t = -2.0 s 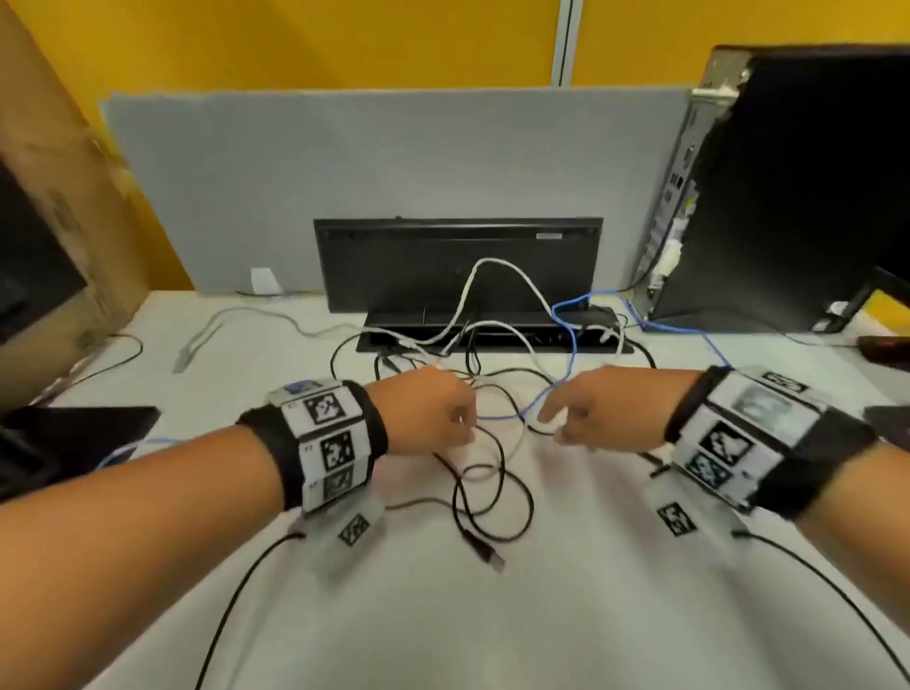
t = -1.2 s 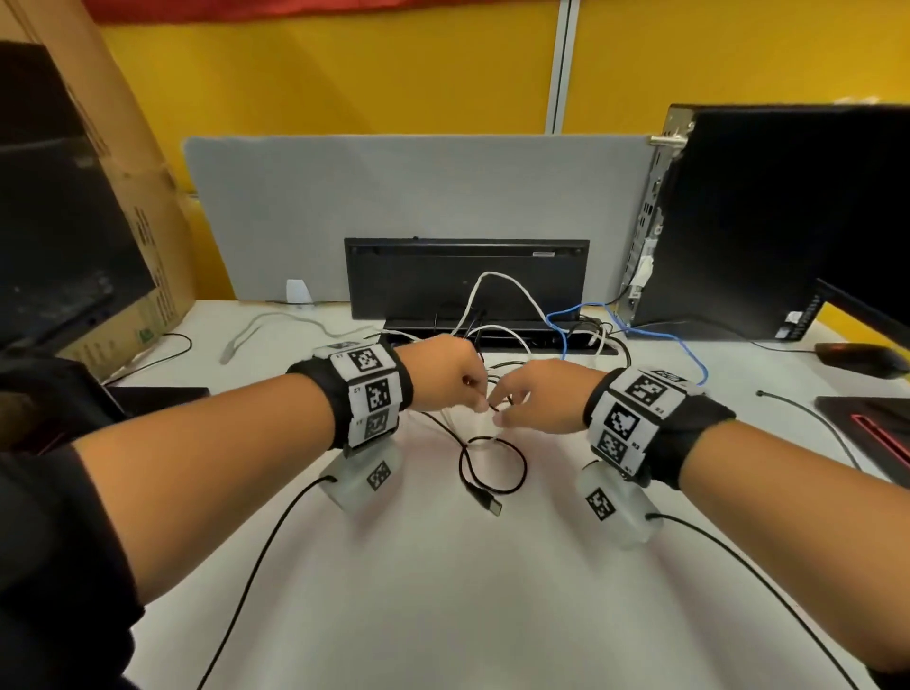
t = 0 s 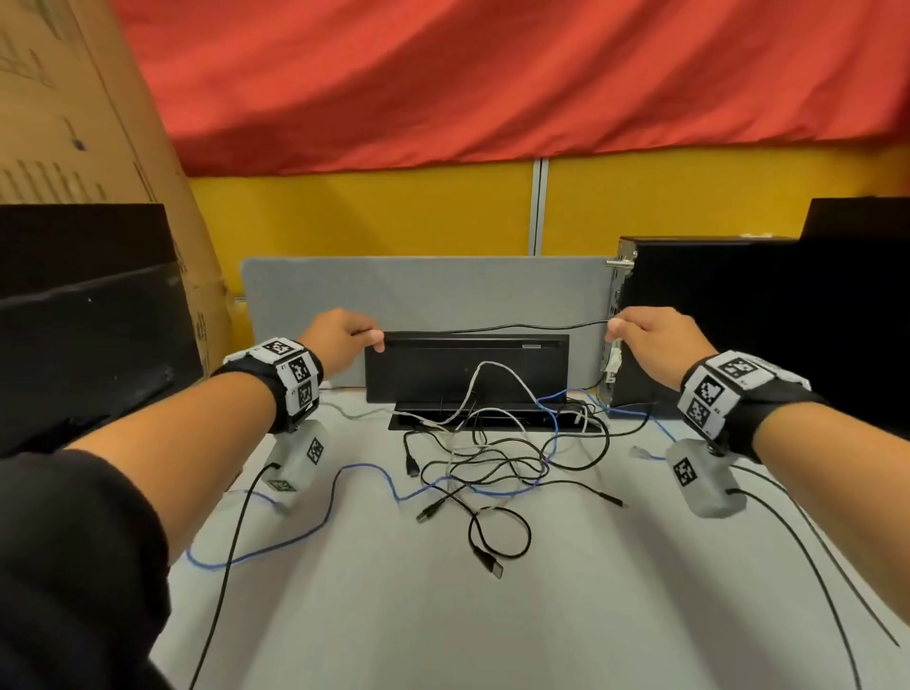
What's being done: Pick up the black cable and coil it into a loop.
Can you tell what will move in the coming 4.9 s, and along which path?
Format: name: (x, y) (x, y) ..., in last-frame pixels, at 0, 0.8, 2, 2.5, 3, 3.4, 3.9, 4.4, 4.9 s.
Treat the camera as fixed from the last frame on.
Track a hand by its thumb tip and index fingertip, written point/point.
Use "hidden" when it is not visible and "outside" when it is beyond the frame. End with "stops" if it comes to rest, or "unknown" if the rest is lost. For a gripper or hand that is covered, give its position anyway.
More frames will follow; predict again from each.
black cable: (495, 327) (500, 345) (531, 356) (492, 382) (505, 372) (476, 362) (472, 372) (491, 383) (510, 380)
left hand: (378, 332)/(379, 351) (464, 344)/(466, 368) (495, 360)/(519, 334) (480, 403)/(506, 346) (500, 381)/(535, 391) (487, 333)/(508, 337) (483, 363)/(481, 326) (505, 383)/(539, 374) (512, 347)/(547, 366)
right hand: (617, 318)/(607, 343) (535, 340)/(526, 360) (559, 414)/(560, 443) (501, 410)/(516, 440) (514, 349)/(529, 371) (522, 412)/(530, 442) (502, 400)/(521, 427) (514, 362)/(521, 379) (541, 354)/(539, 371)

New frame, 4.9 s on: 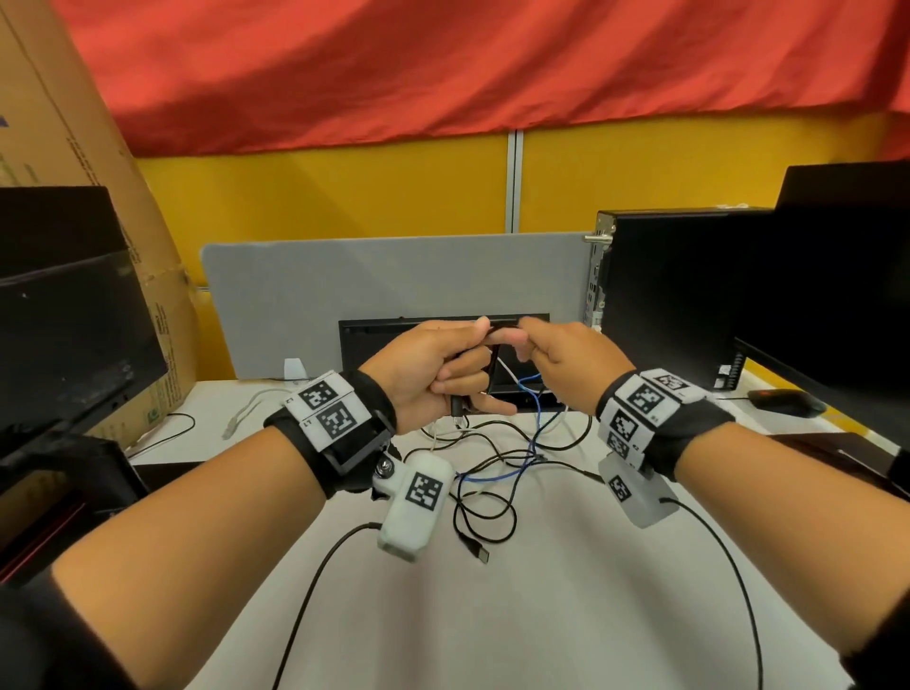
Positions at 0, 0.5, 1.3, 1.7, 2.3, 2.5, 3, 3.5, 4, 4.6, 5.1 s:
black cable: (489, 363) (455, 351) (481, 348) (441, 341) (408, 307) (414, 318) (439, 339) (495, 342) (498, 354) (451, 330) (490, 362)
left hand: (489, 329)/(527, 347) (459, 309)/(462, 293) (490, 356)/(484, 382) (457, 327)/(480, 333) (411, 282)/(418, 271) (413, 282)/(418, 275) (451, 339)/(445, 306) (507, 336)/(538, 358) (486, 312)/(519, 319) (464, 322)/(462, 292) (494, 345)/(476, 376)
right hand: (520, 335)/(518, 352) (484, 401)/(497, 423) (505, 338)/(500, 349) (519, 367)/(519, 381) (542, 425)/(520, 435) (493, 440)/(520, 459) (494, 360)/(530, 395) (522, 306)/(533, 337) (507, 370)/(484, 352) (483, 359)/(502, 393) (518, 319)/(507, 321)

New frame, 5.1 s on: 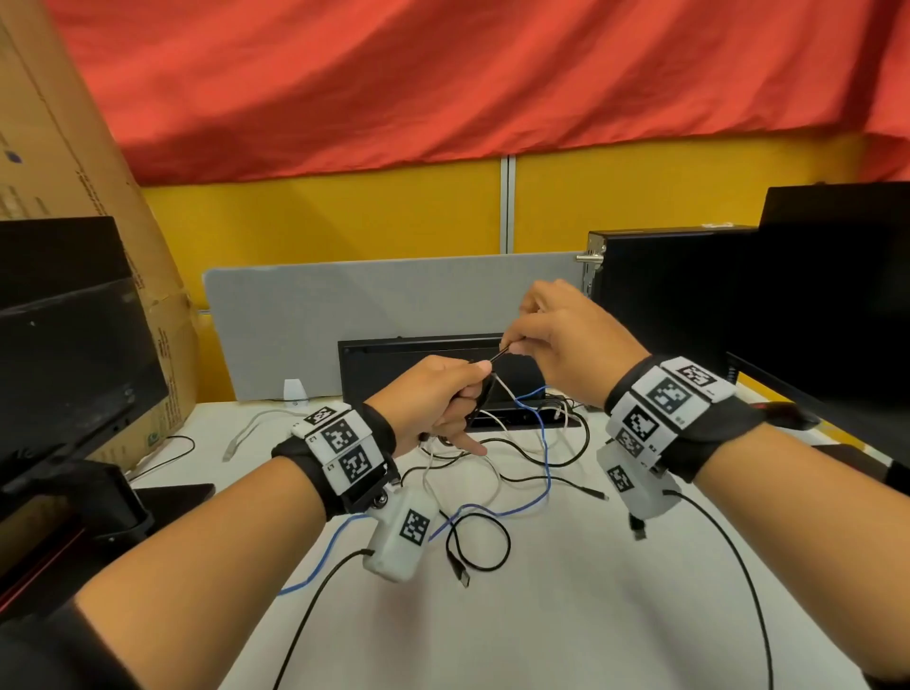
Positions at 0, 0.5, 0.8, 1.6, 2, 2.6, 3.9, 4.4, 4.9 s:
black cable: (485, 381) (495, 395) (488, 395) (484, 389) (483, 391) (488, 393) (460, 374) (491, 357) (481, 349)
left hand: (489, 365)/(471, 396) (481, 351)/(462, 388) (476, 342)/(479, 382) (476, 341)/(475, 376) (474, 338)/(476, 370) (481, 329)/(495, 359) (445, 327)/(451, 351) (461, 308)/(481, 330) (450, 308)/(473, 327)
right hand: (511, 339)/(501, 341) (490, 368)/(477, 323) (495, 359)/(465, 328) (500, 359)/(485, 354) (486, 366)/(484, 346) (496, 369)/(475, 323) (513, 324)/(503, 340) (521, 336)/(510, 341) (493, 343)/(474, 351)

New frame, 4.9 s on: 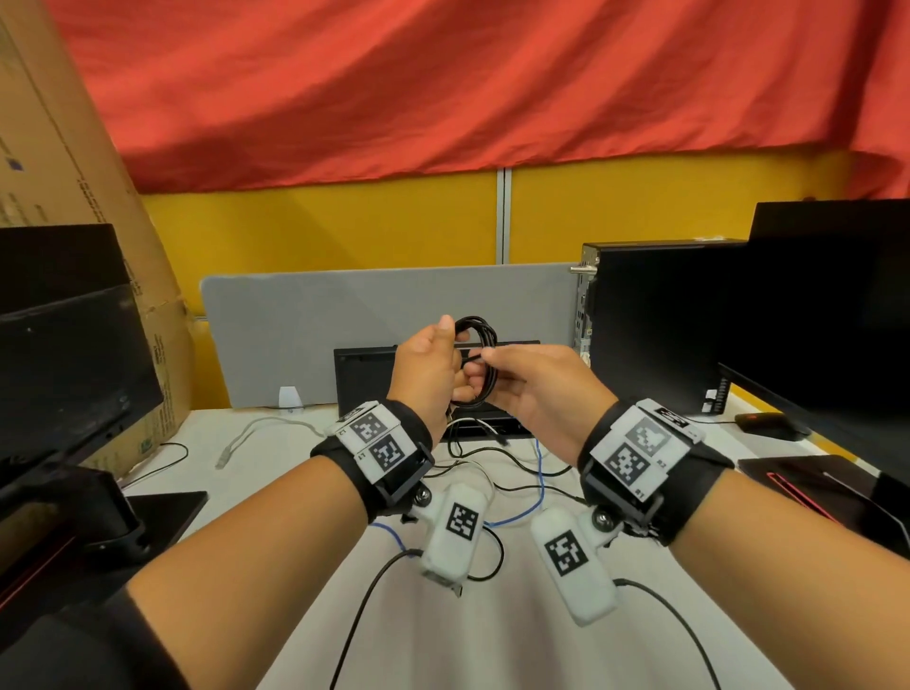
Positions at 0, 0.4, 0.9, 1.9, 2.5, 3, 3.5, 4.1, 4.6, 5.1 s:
black cable: (475, 359) (478, 363) (479, 363) (473, 384) (489, 378) (488, 376) (487, 378) (485, 372) (479, 378) (496, 370)
left hand: (445, 318)/(468, 337) (450, 319)/(474, 340) (450, 322)/(469, 345) (448, 349)/(472, 369) (459, 337)/(472, 359) (452, 339)/(470, 358) (455, 346)/(474, 364) (452, 342)/(468, 359) (448, 358)/(464, 370) (469, 366)/(480, 375)
right hand: (486, 353)/(469, 360) (495, 354)/(482, 368) (478, 380)/(471, 381) (508, 359)/(503, 377) (521, 366)/(512, 365) (506, 377)/(497, 383) (509, 370)/(495, 348) (519, 377)/(515, 382) (533, 365)/(530, 373) (536, 371)/(531, 362)

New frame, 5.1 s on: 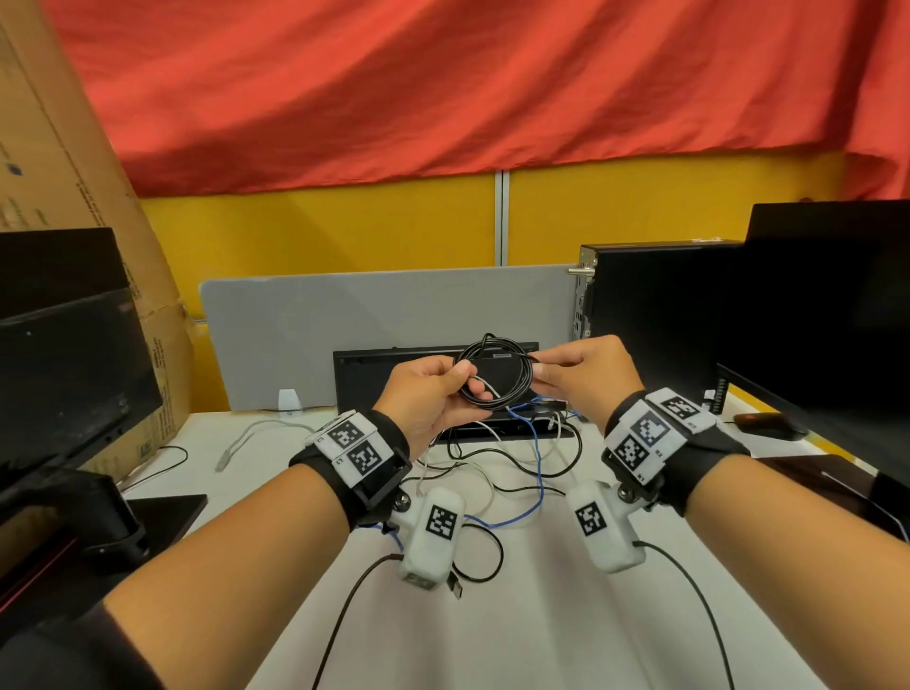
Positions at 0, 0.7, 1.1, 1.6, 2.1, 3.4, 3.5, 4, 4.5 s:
black cable: (495, 371) (495, 371) (498, 371) (495, 371) (482, 373) (479, 391) (482, 392) (490, 393) (491, 389)
left hand: (468, 368)/(479, 376) (469, 372)/(481, 378) (474, 374)/(482, 373) (463, 374)/(471, 374) (454, 370)/(461, 370) (461, 361)/(468, 382) (463, 360)/(470, 381) (470, 360)/(477, 381) (470, 371)/(480, 370)
right hand: (534, 372)/(529, 363) (523, 357)/(516, 340) (502, 378)/(496, 357) (520, 377)/(531, 373) (529, 391)/(527, 402) (504, 384)/(508, 373) (501, 390)/(505, 392) (522, 380)/(508, 382) (506, 373)/(507, 355)

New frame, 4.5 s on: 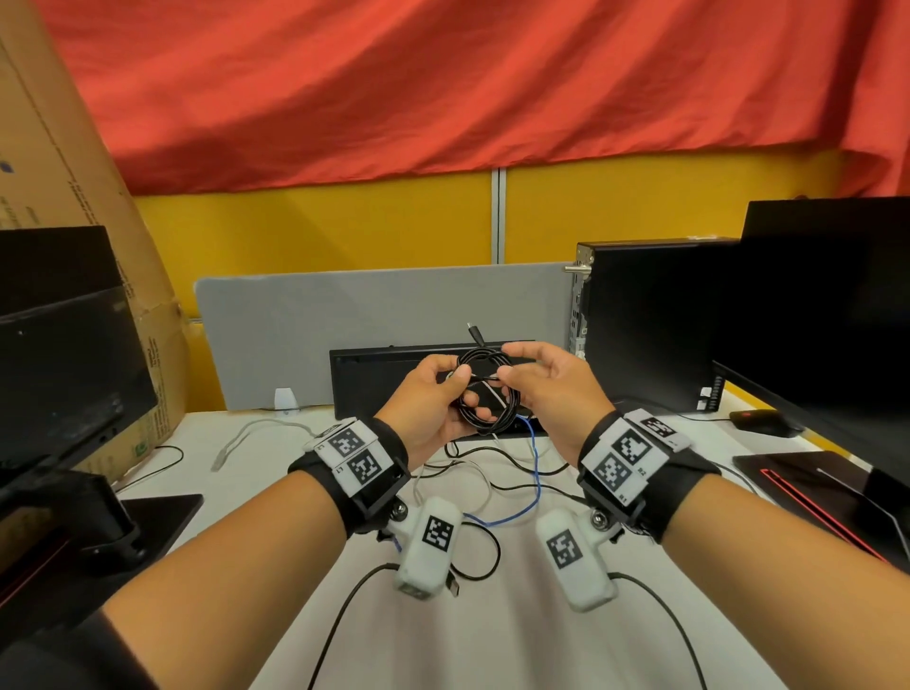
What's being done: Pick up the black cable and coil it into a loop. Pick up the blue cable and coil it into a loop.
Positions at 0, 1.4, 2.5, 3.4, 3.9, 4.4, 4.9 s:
black cable: (486, 387) (445, 407) (302, 629) (328, 607) stops
blue cable: (506, 519) (506, 519) (506, 519) (487, 501) (483, 323) (490, 315) (496, 319)
left hand: (466, 369)/(476, 368) (428, 392)/(447, 373) (302, 605)/(310, 594) (464, 493)/(454, 502) (488, 329)/(484, 341) (445, 321)/(449, 340) (405, 319)/(406, 337)
right hand: (502, 371)/(503, 353) (472, 416)/(467, 400) (389, 520)/(377, 516) (502, 509)/(496, 488) (486, 319)/(485, 334) (532, 302)/(534, 314) (597, 311)/(598, 330)

